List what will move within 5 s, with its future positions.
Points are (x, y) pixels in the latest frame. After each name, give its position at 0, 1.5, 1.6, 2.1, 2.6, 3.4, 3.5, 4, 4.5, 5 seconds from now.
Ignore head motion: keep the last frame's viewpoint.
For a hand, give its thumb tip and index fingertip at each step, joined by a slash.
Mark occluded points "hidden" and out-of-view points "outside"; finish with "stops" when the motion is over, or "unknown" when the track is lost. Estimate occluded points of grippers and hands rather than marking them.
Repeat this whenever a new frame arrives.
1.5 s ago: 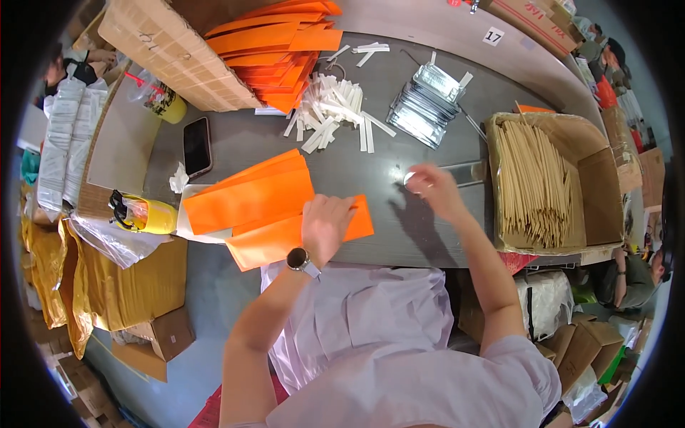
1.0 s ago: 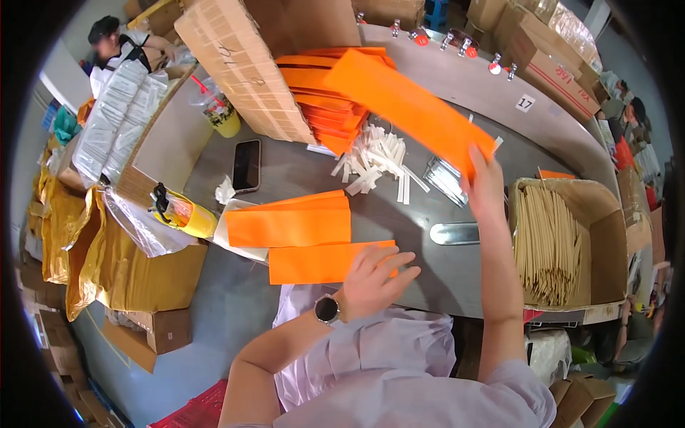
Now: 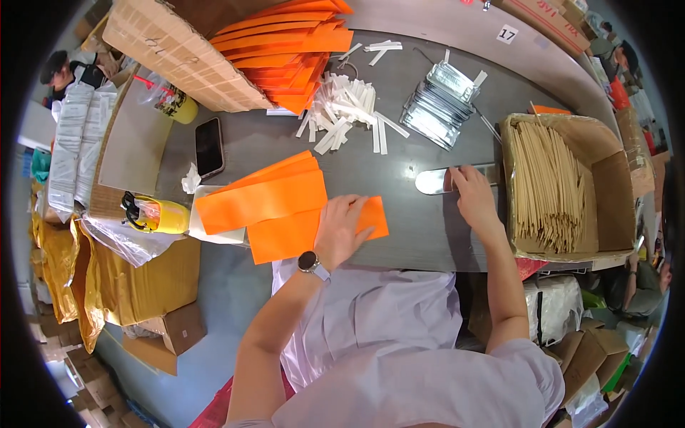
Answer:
shiny metal guide with rounded tip: (455, 179) (439, 206) (439, 207) (435, 207) (435, 207) (433, 210) (433, 210) (413, 207) stops
silver foil packet: hidden hidden hidden hidden hidden hidden hidden hidden (421, 120) (415, 209)
left hand: (369, 227)/(364, 197) (367, 220)/(358, 206) (368, 221)/(358, 208) (369, 220)/(357, 209) (368, 220)/(357, 209) (366, 219)/(357, 210) (367, 219)/(357, 208) (365, 228)/(384, 212) (371, 230)/(391, 215) (375, 229)/(390, 216)
right hand: (462, 187)/(454, 169) (458, 213)/(447, 192) (458, 214)/(448, 194) (456, 216)/(447, 196) (456, 212)/(446, 195) (453, 214)/(445, 197) (453, 214)/(443, 197) (430, 148)/(431, 133) (438, 127)/(439, 123) (424, 209)/(429, 207)

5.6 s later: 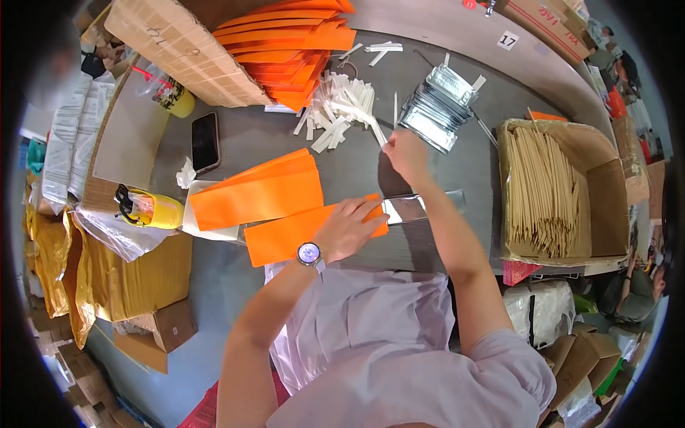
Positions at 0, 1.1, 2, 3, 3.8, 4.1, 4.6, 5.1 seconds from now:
shiny metal guide with rounded tip: (413, 208) (413, 208) (413, 208) (413, 208) (413, 208) (413, 208) (413, 208) (429, 201)
small white paper strip: (380, 135) (397, 216) (397, 216) (397, 216) hidden hidden hidden hidden
thin wooden stick: hidden hidden (427, 202) (406, 201) (406, 208) (397, 203) hidden hidden
left hand: (371, 228)/(386, 215) (369, 229)/(383, 217) (368, 228)/(382, 216) (376, 233)/(381, 203) (370, 236)/(374, 207) (370, 232)/(374, 203) (374, 233)/(373, 199) (366, 222)/(360, 189)
right hand: (386, 143)/(393, 141) (473, 126)/(474, 115) (472, 200)/(467, 190) (433, 196)/(432, 193) (431, 192)/(428, 191) (419, 196)/(418, 202) (376, 193)/(365, 186) (447, 171)/(449, 164)

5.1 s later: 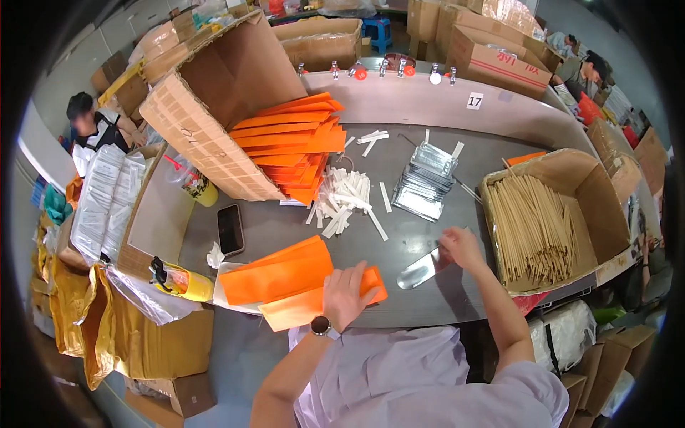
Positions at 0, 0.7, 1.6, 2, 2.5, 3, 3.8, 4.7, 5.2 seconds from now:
shiny metal guide with rounded tip: (428, 265) (432, 267) (428, 260) (427, 269) (422, 276) (404, 281) stops
orange paper sleeve: (322, 301) (326, 135) (294, 154) stops
silver foil packet: hidden hidden hidden hidden hidden hidden (413, 204) (405, 282) (405, 282)
small white paper strip: (378, 226) (378, 226) (378, 226) (378, 226) (378, 226) (378, 226) (378, 226) (378, 226) (400, 254)
left hand: (376, 292)/(367, 265) (392, 314)/(395, 292) (375, 305)/(367, 281) (378, 298)/(362, 285) (378, 299)/(364, 284) (381, 313)/(388, 282) (387, 311)/(391, 286) stops
right hand: (443, 237)/(443, 230) (366, 146)/(359, 145) (446, 266)/(437, 245) (446, 276)/(438, 253) (445, 280)/(435, 257) (412, 284)/(406, 260) (431, 219)/(433, 213) (403, 261)/(407, 258) (415, 257)/(417, 257)

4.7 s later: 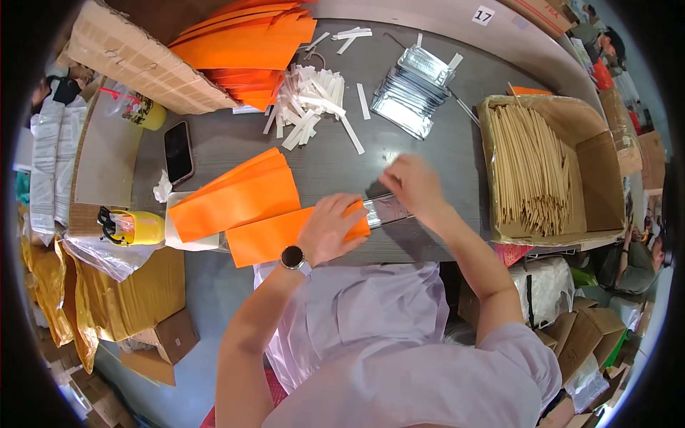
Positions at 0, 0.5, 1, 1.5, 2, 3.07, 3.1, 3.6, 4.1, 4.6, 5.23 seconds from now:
orange paper sleeve: (298, 233) (296, 233) (295, 236) (296, 233) (297, 232) (298, 234) (298, 234) (297, 235) (297, 235) (297, 233) (281, 256)
small white paper strip: (353, 136) (378, 172) (378, 214) (378, 214) (378, 214) hidden hidden hidden hidden hidden hidden
thin wooden stick: hidden hidden hidden hidden hidden (374, 210) (374, 209) (389, 200) (374, 202) hidden hidden
left hand: (359, 238)/(366, 210) (360, 237)/(366, 210) (357, 238)/(364, 210) (359, 237)/(366, 209) (361, 236)/(367, 208) (359, 235)/(364, 203) (359, 235)/(365, 204) (359, 235)/(366, 205) (360, 235)/(366, 204) (364, 235)/(370, 202) (345, 245)/(345, 208)
right hand: (381, 179)/(385, 176) (396, 176)/(398, 176) (433, 173)/(435, 166) (504, 174)/(508, 175) (534, 170)/(536, 170) (389, 216)/(387, 209) (383, 217)/(381, 211) (416, 194)/(414, 191) (379, 202)/(370, 198) (378, 201)/(363, 191) (421, 165)/(414, 167)

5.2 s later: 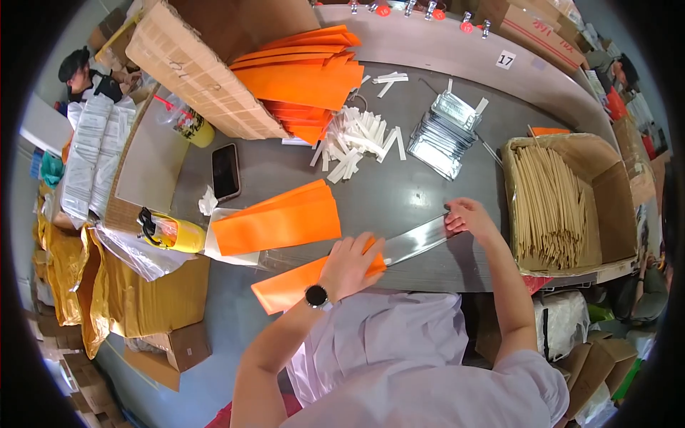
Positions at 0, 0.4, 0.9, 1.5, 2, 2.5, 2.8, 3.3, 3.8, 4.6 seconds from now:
shiny metal guide with rounded tip: (420, 238) (437, 230) (422, 237) (428, 237) (426, 241) (423, 237) (422, 241) (416, 241) (418, 245) (422, 244)
orange paper sleeve: (318, 278) (328, 197) (298, 78) (304, 86) stops
stack of orange paper sleeves: (277, 219) (277, 219) (277, 219) (277, 219) (279, 224) (277, 219) (276, 223) (302, 237) stops
left hand: (378, 274)/(381, 240) (422, 242)/(442, 250) (295, 85)/(290, 71) (366, 237)/(362, 209) (341, 221)/(325, 191) (336, 210)/(322, 182) (324, 215)/(314, 185) (357, 238)/(357, 216) (348, 226)/(353, 200) (357, 220)/(351, 209)

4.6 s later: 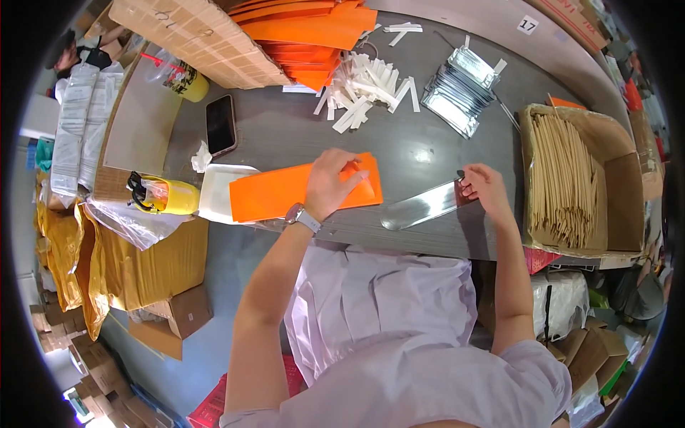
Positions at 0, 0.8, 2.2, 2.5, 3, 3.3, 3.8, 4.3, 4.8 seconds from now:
shiny metal guide with rounded tip: (432, 202) (429, 180) (407, 196) (407, 196) (406, 194) (415, 196) stops
silver foil packet: hidden hidden (446, 108) (446, 108) (446, 108) (445, 108) (445, 141) (409, 194) (409, 194)
small white paper strip: hidden hidden (414, 94) (414, 94) (414, 94) (414, 94) (414, 94) (408, 90) (418, 151)
left hand: (364, 172)/(357, 160) (363, 172)/(363, 153) (342, 214)/(348, 166) (349, 216)/(354, 172) (364, 217)/(375, 179) (378, 221)/(389, 188) (379, 217)/(386, 187) (376, 215)/(382, 183) (387, 214)/(393, 182)
right hand: (466, 171)/(461, 169) (457, 196)/(456, 165) (446, 118)/(447, 114) (439, 130)/(443, 109) (409, 204)/(404, 176) (446, 126)/(447, 116) (462, 145)/(458, 136) (406, 107)/(417, 108) (441, 161)/(442, 160)

